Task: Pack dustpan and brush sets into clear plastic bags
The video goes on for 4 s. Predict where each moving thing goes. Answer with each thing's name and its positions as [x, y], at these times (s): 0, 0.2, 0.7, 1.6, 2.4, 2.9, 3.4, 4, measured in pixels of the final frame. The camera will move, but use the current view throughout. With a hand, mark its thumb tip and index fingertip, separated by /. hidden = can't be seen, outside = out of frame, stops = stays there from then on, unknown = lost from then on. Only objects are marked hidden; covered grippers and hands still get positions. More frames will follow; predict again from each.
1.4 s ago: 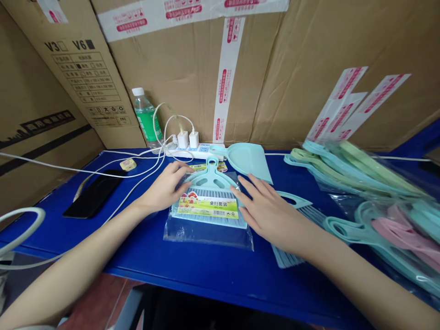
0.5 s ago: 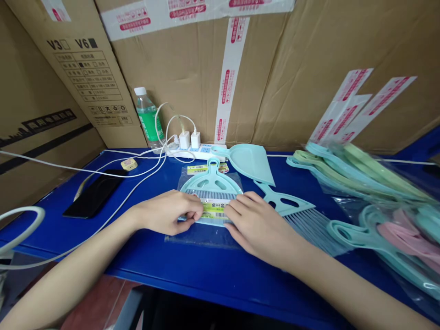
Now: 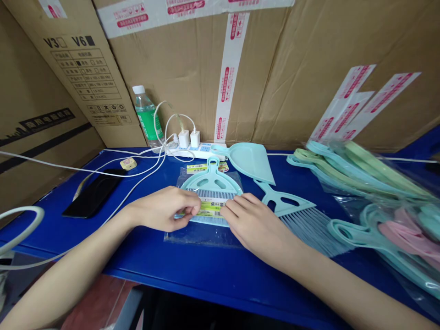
left hand: [184, 218]/[188, 223] [180, 218]/[185, 223] [172, 220]/[182, 225] [175, 222]/[183, 224] [163, 224]/[172, 235] [170, 230]/[176, 231] [184, 214]/[175, 222] [186, 215]/[176, 223]
right hand: [230, 212]/[226, 222] [236, 215]/[226, 222] [242, 221]/[235, 229] [246, 224]/[243, 232] [252, 231]/[244, 243] [242, 226]/[245, 238] [235, 238]/[236, 229] [234, 214]/[237, 227]

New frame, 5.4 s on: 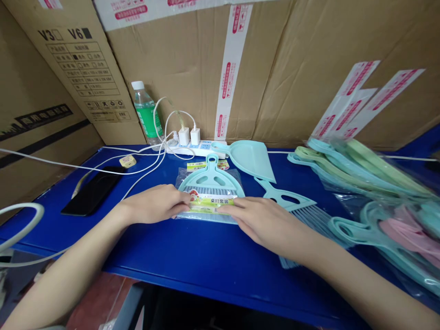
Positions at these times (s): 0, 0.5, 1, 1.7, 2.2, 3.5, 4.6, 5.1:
left hand: [189, 207]/[181, 218] [187, 209]/[180, 216] [187, 209]/[180, 216] [187, 210]/[179, 216] [186, 209]/[179, 216] [171, 206]/[180, 205] [169, 201]/[186, 215] [170, 204]/[181, 215]
right hand: [238, 216]/[219, 216] [240, 217]/[217, 214] [241, 217]/[224, 217] [246, 215]/[238, 225] [245, 214]/[236, 222] [248, 211]/[246, 219] [240, 217]/[226, 219] [248, 214]/[246, 224]

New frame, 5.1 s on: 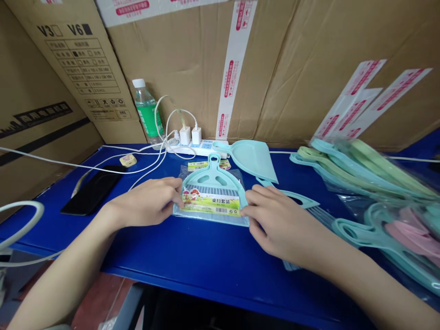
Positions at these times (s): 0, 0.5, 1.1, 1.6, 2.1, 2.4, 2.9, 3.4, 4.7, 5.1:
left hand: [171, 204]/[182, 215] [185, 210]/[209, 211] [175, 205]/[192, 213] [180, 206]/[181, 212] [179, 210]/[212, 209] [175, 207]/[197, 213] [179, 199]/[177, 209] [180, 200]/[181, 207] stops
right hand: [251, 215]/[248, 225] [237, 214]/[214, 210] [249, 210]/[244, 219] [242, 212]/[244, 219] [241, 216]/[218, 212] [244, 210]/[240, 219] [250, 210]/[245, 220] [248, 211]/[242, 216] [246, 211]/[240, 214] [244, 211]/[241, 215]

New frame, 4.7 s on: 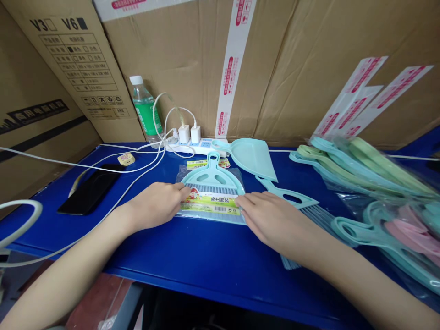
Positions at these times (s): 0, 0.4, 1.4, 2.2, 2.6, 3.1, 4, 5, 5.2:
left hand: [178, 200]/[182, 203] [177, 199]/[181, 204] [178, 200]/[182, 204] [177, 199]/[183, 203] [178, 199]/[181, 205] [178, 200]/[181, 204] [178, 200]/[182, 203] [181, 193]/[180, 194] [185, 191]/[177, 180]
right hand: [245, 210]/[239, 213] [244, 209]/[240, 214] [244, 208]/[238, 210] [244, 209]/[238, 212] [242, 210]/[236, 210] [243, 210]/[240, 210] [242, 210]/[238, 210] [246, 201]/[247, 207] [241, 202]/[244, 201]

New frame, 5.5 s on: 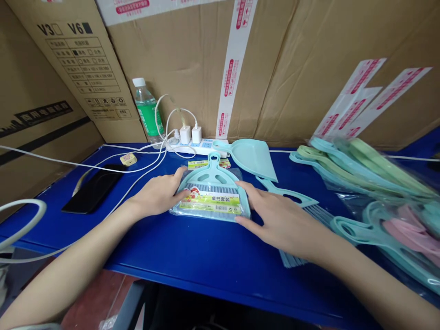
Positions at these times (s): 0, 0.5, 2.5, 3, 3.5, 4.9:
teal dustpan and brush set in clear bag: [212, 192] [217, 180] hidden hidden hidden outside
loose teal hand brush: [303, 207] [303, 207] [303, 207] [303, 207] [303, 207] [301, 223]
loose teal dustpan: [251, 158] [251, 158] [251, 158] [251, 158] [251, 158] [243, 166]
left hand: [187, 190]/[186, 172] [184, 177]/[190, 178] [211, 213]/[216, 208] [209, 210]/[213, 210] [207, 208]/[215, 209] [223, 177]/[227, 182]
right hand: [238, 211]/[233, 186] [253, 170]/[247, 158] unknown

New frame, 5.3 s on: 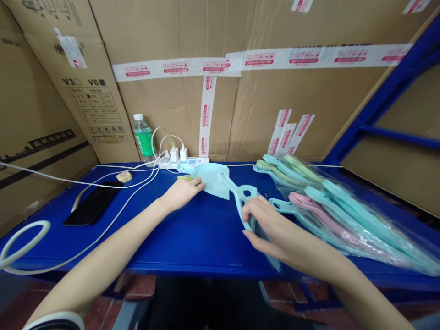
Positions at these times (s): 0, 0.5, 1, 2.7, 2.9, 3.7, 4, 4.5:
teal dustpan and brush set in clear bag: [368, 215] [368, 215] [368, 215] [368, 215] [359, 209] [225, 201] stops
loose teal hand brush: [249, 206] [218, 182] [227, 178] [233, 167] stops
loose teal dustpan: [212, 179] [220, 189] [222, 181] [228, 170] stops
stack of bagged pink and teal dustpan sets: [341, 228] [341, 228] [341, 228] [341, 228] [339, 229] [211, 212] [208, 213] [205, 212]
left hand: [194, 187]/[199, 191] [206, 196]/[211, 198] [212, 194]/[218, 191] [281, 218]/[278, 182] [290, 222]/[295, 198] [178, 208]/[182, 191] [170, 203]/[173, 197] [167, 202]/[171, 197]
right hand: [246, 225]/[248, 229] [212, 191]/[209, 194] [231, 192]/[210, 182] unknown

